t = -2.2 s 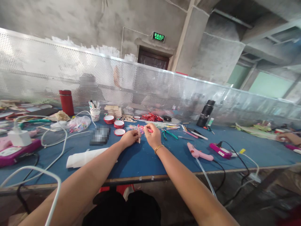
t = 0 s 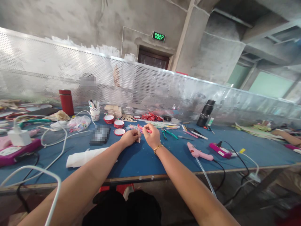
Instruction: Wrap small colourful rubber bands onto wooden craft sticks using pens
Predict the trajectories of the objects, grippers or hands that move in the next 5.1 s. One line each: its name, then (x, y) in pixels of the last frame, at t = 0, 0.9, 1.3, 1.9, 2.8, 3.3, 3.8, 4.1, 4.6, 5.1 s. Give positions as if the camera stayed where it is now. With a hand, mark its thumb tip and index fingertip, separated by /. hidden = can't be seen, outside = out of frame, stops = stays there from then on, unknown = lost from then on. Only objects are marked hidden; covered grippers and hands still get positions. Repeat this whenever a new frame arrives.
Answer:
wooden craft stick with red tip: (139, 136) (139, 137) (139, 137) (139, 136) (139, 133) (141, 134) (143, 132) (143, 131) (141, 133) (141, 134)

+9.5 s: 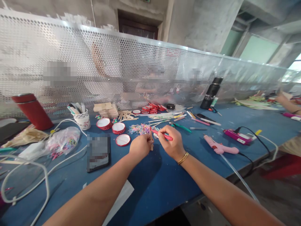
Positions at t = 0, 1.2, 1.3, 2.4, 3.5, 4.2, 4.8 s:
red marker pen: (162, 135) (162, 135) (162, 135) (162, 134) (162, 133) (165, 129) (163, 132)
right hand: (160, 133)/(160, 136) (160, 133)/(160, 137) (160, 133)/(160, 137) (160, 132)/(160, 135) (161, 132)/(161, 135) (162, 128)/(159, 127) (162, 131)/(163, 134)

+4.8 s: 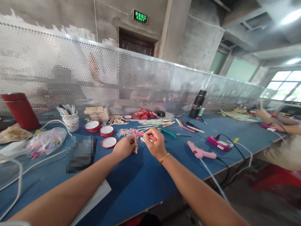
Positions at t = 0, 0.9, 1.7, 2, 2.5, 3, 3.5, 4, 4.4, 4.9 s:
wooden craft stick with red tip: (136, 143) (136, 143) (161, 159) (161, 160) (160, 157) (160, 157) (160, 155) (157, 155) (155, 154) (154, 153)
red marker pen: (146, 136) (147, 135) (143, 131) (145, 127) (158, 137) (158, 140) stops
left hand: (137, 145)/(137, 144) (137, 145)/(138, 145) (159, 166)/(160, 169) (159, 164)/(160, 168) (159, 162)/(159, 167) (158, 163)/(159, 167) (159, 162)/(158, 167) (156, 161)/(157, 166) (153, 158)/(155, 161) (153, 159)/(155, 161)
right hand: (145, 134)/(146, 138) (144, 134)/(144, 136) (147, 133)/(146, 128) (150, 129)/(150, 127) (163, 137)/(162, 137) (160, 138)/(160, 140) (155, 136)/(156, 138) (151, 131)/(147, 131) (154, 137)/(155, 138) (157, 137)/(158, 135)

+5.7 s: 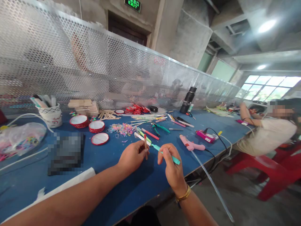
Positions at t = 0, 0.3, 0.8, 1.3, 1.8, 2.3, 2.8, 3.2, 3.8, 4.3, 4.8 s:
teal marker pen: (166, 154) (164, 158) (166, 153) (170, 149) (167, 156) (164, 157) stops
left hand: (148, 150)/(150, 151) (152, 153)/(152, 156) stops
right hand: (166, 149)/(161, 153) (162, 156)/(158, 150) (163, 152)/(160, 147) (167, 145)/(165, 144) (164, 152)/(162, 149) (161, 152)/(159, 150) stops

